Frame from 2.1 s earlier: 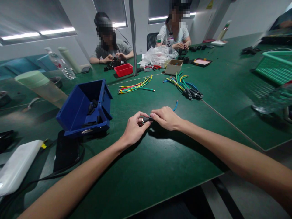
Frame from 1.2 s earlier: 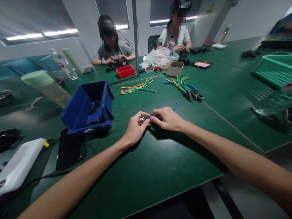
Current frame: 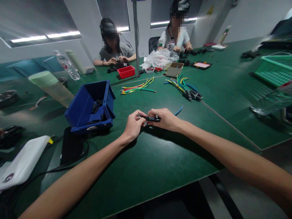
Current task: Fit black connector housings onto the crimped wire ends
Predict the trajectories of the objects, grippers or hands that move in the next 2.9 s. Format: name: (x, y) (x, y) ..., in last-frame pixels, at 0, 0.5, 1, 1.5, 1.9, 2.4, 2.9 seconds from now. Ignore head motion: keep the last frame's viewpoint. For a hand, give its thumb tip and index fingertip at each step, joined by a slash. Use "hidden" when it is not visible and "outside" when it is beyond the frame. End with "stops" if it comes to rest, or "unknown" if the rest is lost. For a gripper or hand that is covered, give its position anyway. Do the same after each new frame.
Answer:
blue wire with ring terminal: (176, 114) (173, 109) (175, 106) (170, 93) (155, 84) (160, 92) (161, 92)
black connector housing: (150, 119) (149, 116) (145, 118) (150, 112) stops
left hand: (145, 120)/(145, 117) (149, 117)/(145, 115) (150, 119)/(152, 117) (149, 116)/(148, 117) stops
right hand: (149, 124)/(148, 119) (152, 115)/(151, 118) (156, 113)/(152, 115) (155, 111)/(151, 109) (150, 114)/(149, 111) (149, 115)/(151, 114) (148, 116)/(150, 115)

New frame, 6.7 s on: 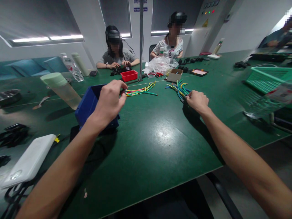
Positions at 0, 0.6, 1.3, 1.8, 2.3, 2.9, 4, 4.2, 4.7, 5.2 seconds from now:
left hand: (124, 93)/(127, 91) (155, 125)/(157, 123) (153, 126)/(158, 125) (155, 126)/(159, 126) (155, 126)/(158, 125) stops
right hand: (186, 98)/(190, 97) (168, 100)/(170, 101) (150, 102)/(152, 102) (135, 97)/(135, 94) (131, 95)/(132, 93) (132, 95)/(131, 94) (134, 94)/(131, 92) (132, 92)/(130, 91) (126, 93)/(135, 98) (130, 93)/(135, 97)

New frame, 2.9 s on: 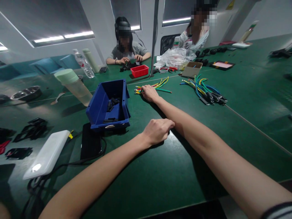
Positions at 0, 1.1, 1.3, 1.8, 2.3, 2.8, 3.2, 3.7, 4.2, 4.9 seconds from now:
green wire with crimped ends: (160, 90) (160, 90) (160, 90) (160, 92) (162, 93) (161, 93) (161, 94) (164, 95) (173, 102) (198, 121)
left hand: (169, 128)/(174, 128) (169, 126)/(172, 127) (169, 126)/(172, 126) (168, 127)/(173, 126) (168, 127)/(173, 126) (168, 127)/(172, 127) (169, 127)/(172, 127) (167, 123)/(169, 122) (155, 111)/(154, 110) (162, 116)/(164, 113)
right hand: (143, 92)/(142, 91) (145, 91)/(142, 89) (143, 89)/(142, 88) (137, 90)/(146, 95) (141, 90)/(146, 94) (141, 91)/(146, 96) (142, 91)/(146, 96) (145, 91)/(148, 97) unknown

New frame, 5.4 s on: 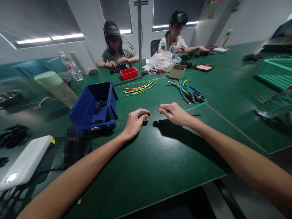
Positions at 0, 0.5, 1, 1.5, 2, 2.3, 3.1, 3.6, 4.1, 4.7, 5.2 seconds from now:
green wire with crimped ends: (187, 110) (184, 112) (185, 113) (184, 114) (185, 114) (185, 114) (183, 115) (182, 114) stops
left hand: (148, 115)/(149, 114) (150, 116)/(150, 113) (151, 117)/(151, 115) (153, 119)/(153, 117) (153, 120)/(153, 118) (153, 120)/(153, 118) (152, 120)/(152, 119) (151, 119)/(151, 117) (150, 119)/(151, 117) (150, 119)/(152, 116) (150, 119)/(152, 115)
right hand: (159, 111)/(163, 116) (157, 115)/(161, 120) (157, 116)/(161, 121) (156, 118)/(161, 123) (155, 120)/(160, 124) (155, 120)/(159, 124) (157, 122)/(159, 125) (157, 120)/(159, 124) (157, 120)/(160, 123) (155, 119)/(158, 123) (155, 117)/(157, 121)

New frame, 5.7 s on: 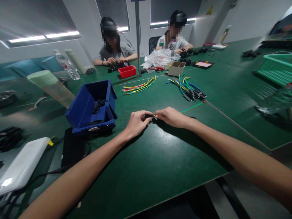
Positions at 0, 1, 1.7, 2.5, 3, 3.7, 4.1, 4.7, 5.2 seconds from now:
left hand: (152, 119)/(153, 115) (151, 116)/(152, 114) (152, 118)/(154, 115) (153, 120)/(155, 117) (154, 121)/(156, 118) (152, 120)/(154, 117) (151, 121)/(153, 119) (151, 117)/(153, 115) (152, 116)/(151, 122)
right hand: (156, 117)/(157, 121) (156, 115)/(154, 117) (156, 117)/(153, 116) (156, 118)/(157, 121) (156, 118)/(155, 121) (156, 119)/(158, 122) (153, 121)/(155, 122) (154, 117)/(155, 119) (154, 117)/(154, 119)

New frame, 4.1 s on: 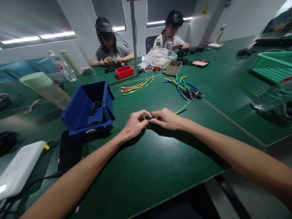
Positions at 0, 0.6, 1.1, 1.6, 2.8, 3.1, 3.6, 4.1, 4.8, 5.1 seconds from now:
green wire with crimped ends: (177, 113) (178, 111) (179, 111) (178, 113) (179, 111) (178, 112) (175, 111) (178, 113) (159, 103) (161, 100)
black connector housing: (149, 117) (150, 113) (151, 114) (150, 115) (152, 112) (151, 113) (146, 109) (146, 110) (147, 114) (150, 115)
left hand: (149, 121)/(151, 119) (149, 117)/(150, 115) (150, 116)/(149, 122) (147, 117)/(147, 124) (150, 115)/(150, 119) (150, 115)/(149, 121) (144, 110)/(144, 115) (145, 111)/(145, 116) (148, 118)/(149, 117) (150, 119)/(151, 119)
right hand: (151, 121)/(153, 122) (152, 117)/(153, 119) (152, 117)/(152, 118) (151, 119)/(152, 121) (152, 116)/(153, 117) (152, 117)/(153, 119) (153, 113)/(151, 113) (152, 115)/(151, 115) (149, 114)/(147, 121) (150, 112)/(149, 115)

